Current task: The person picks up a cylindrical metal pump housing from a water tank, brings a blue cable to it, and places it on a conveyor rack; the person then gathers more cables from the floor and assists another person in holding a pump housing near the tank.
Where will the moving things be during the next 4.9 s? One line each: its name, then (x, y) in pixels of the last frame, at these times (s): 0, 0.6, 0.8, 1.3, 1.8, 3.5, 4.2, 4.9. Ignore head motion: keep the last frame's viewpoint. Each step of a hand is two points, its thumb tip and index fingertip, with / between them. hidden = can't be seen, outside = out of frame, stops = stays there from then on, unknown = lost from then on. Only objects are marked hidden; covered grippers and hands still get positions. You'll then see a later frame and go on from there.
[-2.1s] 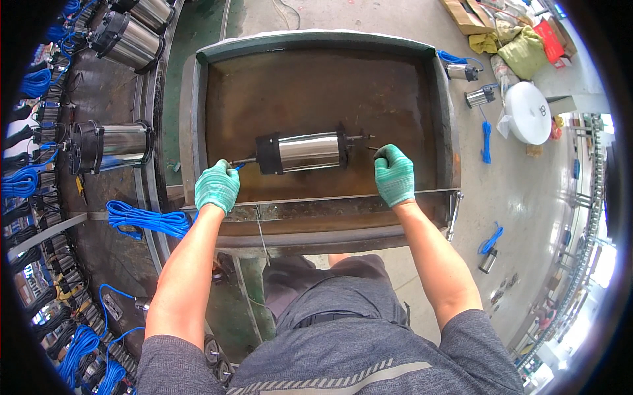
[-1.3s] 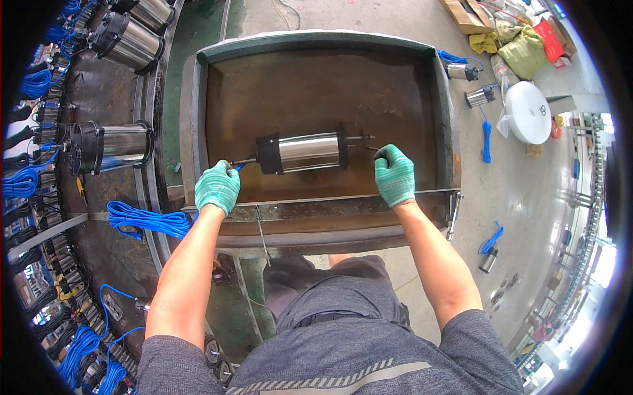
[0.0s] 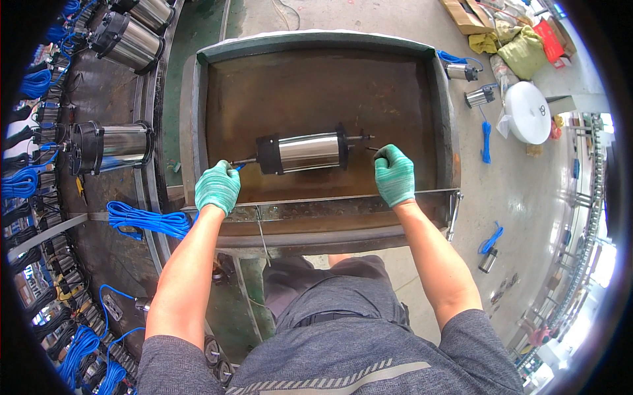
steel cylindrical pump with black ends: (303, 152) (301, 152) (301, 152) (298, 155) (279, 171) (277, 201) (276, 207) (293, 230)
small metal hook: (374, 149) (374, 149) (374, 149) (372, 148) (396, 155) hidden (398, 248) hidden
metal tube connector: (242, 161) (244, 161) (244, 161) (244, 163) (211, 162) hidden hidden (213, 233)
left hand: (231, 169)/(229, 171) (232, 169)/(230, 170) (234, 169)/(230, 170) (240, 168)/(236, 171) (187, 161)/(200, 162) (247, 224)/(247, 207) (198, 234)/(194, 214) (211, 243)/(208, 220)
right hand: (382, 157)/(380, 157) (384, 155)/(381, 156) (384, 155)/(381, 156) (382, 149)/(374, 145) (416, 128)/(403, 125) (366, 278)/(369, 261) (414, 246)/(416, 242) (382, 218)/(387, 211)

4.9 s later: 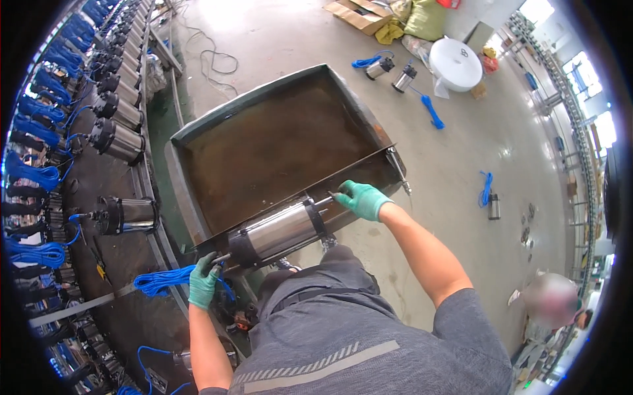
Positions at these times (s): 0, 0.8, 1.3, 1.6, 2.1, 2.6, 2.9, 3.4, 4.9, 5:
steel cylindrical pump with black ends: (277, 233) (288, 229) (286, 228) (288, 229) (291, 230) (291, 228) (293, 227) (292, 227) (292, 229) (288, 230)
metal tube connector: (221, 260) (229, 256) (230, 253) (231, 254) (228, 257) (229, 255) (232, 254) (231, 254) (208, 251) (205, 252)
left hand: (220, 266)/(215, 253) (218, 247)/(221, 243) (222, 249)/(225, 252) (221, 253)/(221, 249) (226, 263)/(224, 251) (226, 263)/(223, 253) (219, 244)/(225, 247) (220, 246)/(232, 251) (201, 252)/(193, 249) (202, 258)/(193, 252)
right hand: (338, 196)/(345, 192) (334, 196)/(343, 201) (340, 201)/(343, 192) (339, 207)/(345, 200) (337, 186)/(341, 197) (338, 192)/(334, 189) (338, 191)/(333, 188) (338, 190)/(334, 188) (342, 203)/(336, 195) (330, 198)/(329, 195)

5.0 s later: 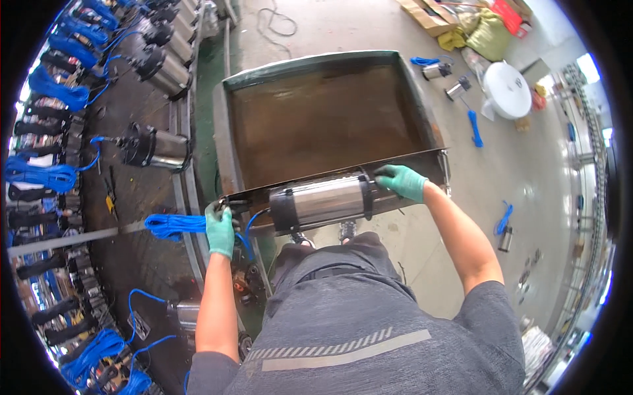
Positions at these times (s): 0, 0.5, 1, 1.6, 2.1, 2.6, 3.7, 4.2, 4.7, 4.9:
steel cylindrical pump with black ends: (321, 202) (310, 201) (310, 199) (316, 200) (337, 198) (333, 196) (193, 267) (181, 272) stops
coiled blue power cable: (176, 225) (176, 225) (176, 225) (176, 225) (189, 221) (117, 305) (84, 352) (64, 335) (70, 327) (70, 330)
metal tube fitting: (380, 179) (370, 183) (403, 179) (447, 168) hidden hidden hidden hidden hidden hidden
left hand: (228, 209)/(220, 201) (275, 220)/(264, 209) (279, 220)/(259, 208) (234, 231)/(228, 227) (209, 206)/(213, 211) (122, 322)/(118, 287) (114, 331)/(106, 328) (94, 318)/(89, 328) (93, 312)/(90, 319) (109, 318)/(101, 330)
right hand: (379, 182)/(376, 178) (378, 188)/(373, 183) (406, 187)/(411, 185) (444, 179)/(453, 178) (373, 172)/(372, 177) (372, 171)/(366, 178) (222, 237)/(229, 242) (221, 230)/(233, 235) (268, 202)/(272, 214) (299, 193)/(300, 204)

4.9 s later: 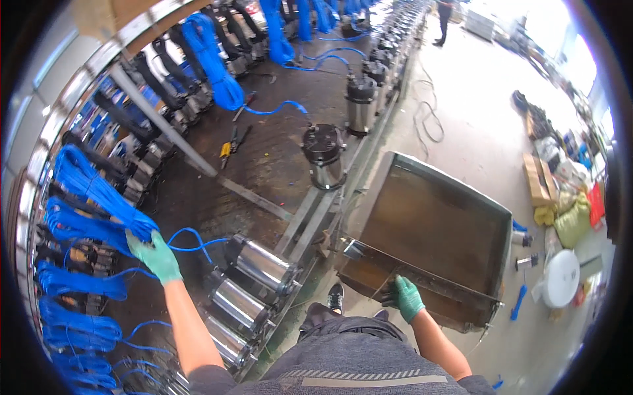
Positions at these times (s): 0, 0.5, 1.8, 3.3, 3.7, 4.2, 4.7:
metal water tank on legs: (430, 242) (434, 242) (424, 247) (432, 215) (427, 213) (427, 224) (440, 213)
left hand: (153, 229)/(132, 227) (389, 240)/(384, 232) (391, 233)/(381, 235) (400, 190)/(388, 194) (403, 189)/(388, 192) (397, 182)/(383, 183) (392, 224)/(385, 223)
right hand: (399, 275)/(391, 283) (462, 314)/(457, 317) (478, 278)/(477, 280) (487, 228)/(485, 238) (487, 225)/(487, 232) (451, 330)/(451, 328) outside

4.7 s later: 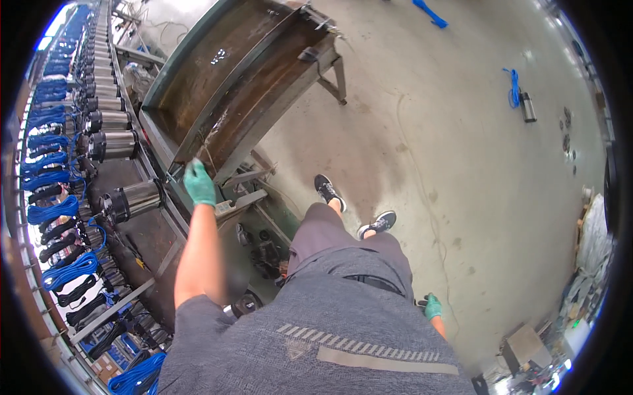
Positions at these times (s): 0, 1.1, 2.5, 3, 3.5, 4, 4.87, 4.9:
long beige hose: hidden hidden hidden (187, 28) (187, 28) (187, 28) (199, 64) (203, 64)
left hand: (196, 158)/(200, 160) (314, 209)/(315, 211) (471, 231)/(470, 239) (446, 131)/(448, 138) (403, 63)/(407, 69) (373, 8)/(378, 11) (203, 34)/(207, 35) (203, 33)/(206, 35)
right hand: (431, 293)/(425, 296) (482, 267)/(479, 266) (498, 100)/(497, 103) (487, 23)/(487, 25) outside outside (194, 52)/(192, 60) (195, 56)/(193, 64)

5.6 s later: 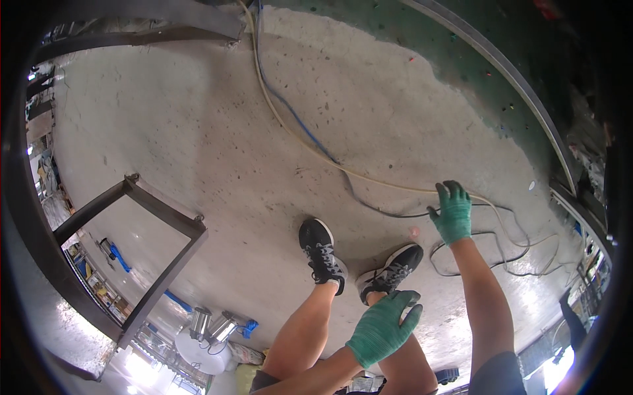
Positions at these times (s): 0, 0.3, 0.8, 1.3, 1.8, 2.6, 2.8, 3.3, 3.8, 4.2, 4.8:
long beige hose: (396, 186) (397, 210) (574, 208) (503, 85) (503, 85) (503, 85) (503, 85) (424, 19) outside (440, 49) (440, 49)
long black cord: (475, 222) (461, 209) (545, 217) (495, 224) (461, 239) (549, 166) (525, 166) stops
left hand: (416, 311)/(416, 297) (424, 313)/(424, 300) (438, 308)/(442, 298) (425, 309)/(426, 302) (416, 314)/(418, 305) (433, 313)/(437, 307) (435, 309)/(438, 301) (439, 298)/(440, 288) (441, 298)/(441, 286) (422, 288)/(427, 280) (140, 371)/(153, 356)
right hand: (430, 211)/(437, 191) (430, 223)/(430, 217) (542, 164)/(538, 148) (452, 252)/(455, 249) (438, 245)/(438, 249) unknown

